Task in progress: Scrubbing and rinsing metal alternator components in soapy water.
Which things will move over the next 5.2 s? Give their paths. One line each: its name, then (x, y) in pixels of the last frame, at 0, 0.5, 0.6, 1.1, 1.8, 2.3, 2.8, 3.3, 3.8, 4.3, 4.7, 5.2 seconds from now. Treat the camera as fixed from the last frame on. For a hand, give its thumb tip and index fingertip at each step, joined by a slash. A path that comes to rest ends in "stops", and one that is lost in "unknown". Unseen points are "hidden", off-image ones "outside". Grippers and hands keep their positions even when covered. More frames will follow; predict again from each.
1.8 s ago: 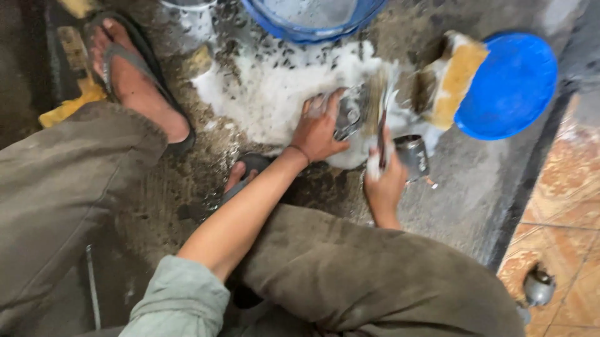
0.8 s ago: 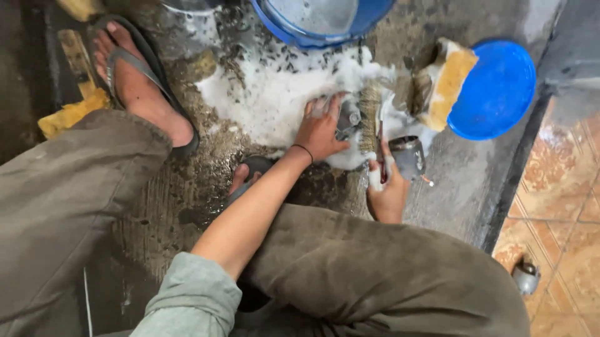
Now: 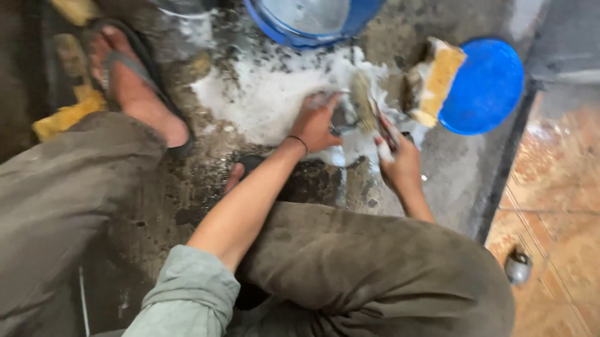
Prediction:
gray metal motor end housing: (344, 112) (337, 111) (344, 114) (338, 114) (309, 145) (305, 111) (305, 111) (305, 111) (305, 111) (305, 111) (317, 103) (312, 104)
scrub brush with red and white handle: (374, 114) (369, 135) (376, 129) (371, 138) (384, 186) (477, 336) outside outside outside (375, 147) (346, 133) (346, 119)
left hand: (339, 141)/(336, 91) (340, 141)/(332, 89) (339, 144)/(334, 91) (336, 145)/(329, 95) (301, 170)/(316, 129) (272, 148)/(279, 127) (315, 148)/(340, 120) (257, 180)/(327, 82) (154, 171)/(225, 89) (255, 130)/(273, 102) (318, 114)/(329, 78) (318, 122)/(329, 80)
right hand: (379, 145)/(381, 123) (375, 166)/(381, 141) (375, 160)/(381, 137) (373, 169)/(377, 144) (384, 212)/(390, 189) outside outside outside outside (380, 172)/(380, 162) (341, 158)/(341, 162) (346, 141)/(340, 148)

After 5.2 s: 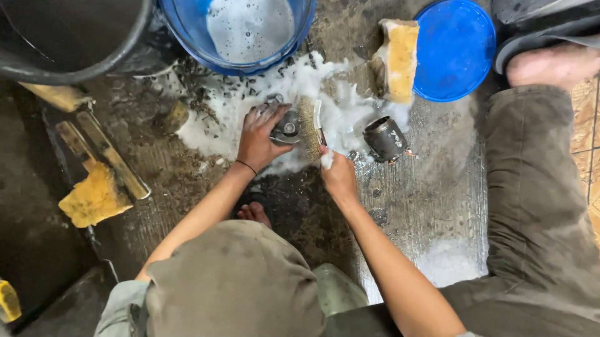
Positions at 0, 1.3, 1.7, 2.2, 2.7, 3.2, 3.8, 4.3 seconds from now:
scrub brush with red and white handle: (316, 137) (316, 117) (318, 115) (318, 136) (322, 139) (316, 119) (317, 116) (337, 135)
right hand: (321, 157)/(319, 163) (318, 135)/(323, 147) (318, 135)/(319, 150) (317, 145)/(322, 159) (325, 155)/(327, 170) (320, 136)/(325, 151) (323, 133)/(328, 150) (341, 171)/(344, 138)

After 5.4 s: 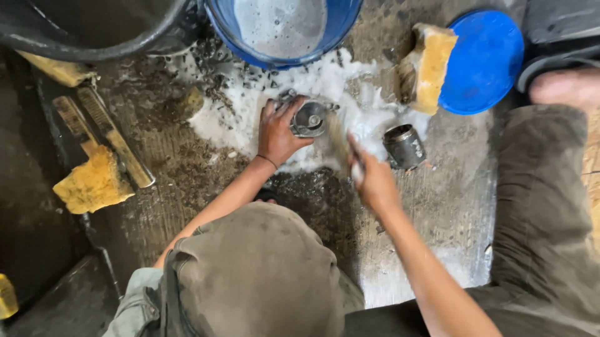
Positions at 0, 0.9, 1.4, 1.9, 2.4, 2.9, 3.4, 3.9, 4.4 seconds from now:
scrub brush with red and white handle: (345, 146) (332, 99) (337, 129) (336, 113) (331, 80) (340, 86) (334, 82) (335, 87) (340, 121)
right hand: (346, 162)/(343, 131) (335, 119)/(337, 92) (340, 140)/(346, 110) (340, 132)/(345, 100) (334, 110)/(335, 79) (342, 112)/(345, 82) (337, 112)/(338, 85) (337, 119)/(337, 90) (339, 141)/(345, 112)

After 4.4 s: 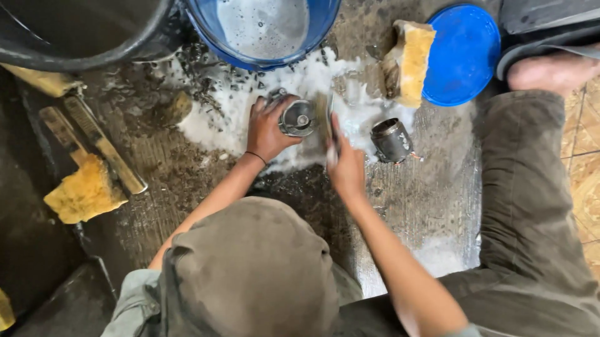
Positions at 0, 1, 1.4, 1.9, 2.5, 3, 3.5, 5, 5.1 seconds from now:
gray metal motor end housing: (296, 117) (294, 125) (292, 116) (292, 120) (293, 117) (299, 126) (296, 138) (296, 166) (295, 167)
scrub brush with red and white handle: (328, 123) (331, 116) (320, 111) (320, 107) (321, 93) (366, 163) (365, 164) (350, 173) (348, 172)
left hand: (300, 139)/(296, 100) (298, 143)/(293, 108) (302, 137)/(295, 100) (298, 139)/(293, 102) (299, 140)/(292, 100) (295, 147)/(294, 110) (282, 151)/(301, 119) (292, 187)/(281, 170) (295, 182)/(277, 163)
right hand: (328, 142)/(333, 113) (331, 127)/(336, 102) (324, 132)/(326, 100) (323, 122)/(323, 95) (324, 118)/(324, 91) (361, 176)/(368, 148) (358, 178)/(369, 152) (349, 186)/(358, 160) (348, 186)/(356, 161)

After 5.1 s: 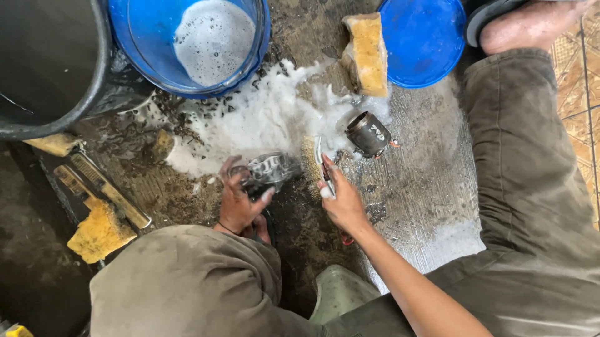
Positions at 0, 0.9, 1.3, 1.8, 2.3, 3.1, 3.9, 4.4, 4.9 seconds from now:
gray metal motor end housing: (270, 172) (274, 162) (278, 161) (279, 163) (277, 162) (283, 163) (280, 159) (281, 157) (281, 162)
scrub brush with red and white handle: (320, 168) (301, 161) (303, 168) (296, 144) (296, 143) (306, 149) (308, 156) (311, 183) (307, 167)
left hand: (274, 187)/(250, 172) (283, 154)/(268, 155) (286, 156)/(268, 152) (288, 156)/(268, 153) (286, 153)/(268, 151) (292, 156)/(273, 152) (289, 151)/(271, 151) (289, 150)/(270, 150) (292, 155)/(273, 151)
right hand: (321, 182)/(328, 155) (306, 177)/(305, 155) (304, 183)/(306, 157) (299, 163)/(299, 140) (301, 164)/(301, 138) (310, 174)/(312, 144) (313, 180)/(312, 152) (314, 198)/(316, 170) (315, 182)/(315, 157)

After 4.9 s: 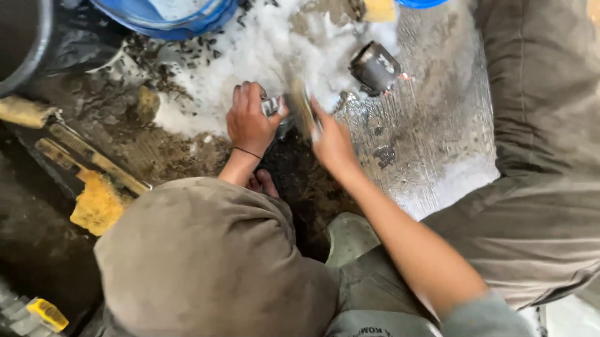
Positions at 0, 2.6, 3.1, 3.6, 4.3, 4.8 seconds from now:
gray metal motor end housing: (275, 109) hidden hidden hidden (286, 104) (279, 84)
scrub brush with red and white handle: (304, 110) hidden hidden (376, 146) (356, 88) (329, 96)
right hand: (314, 126)/(311, 99) outside outside outside (371, 118)/(369, 92) (344, 124)/(342, 97)

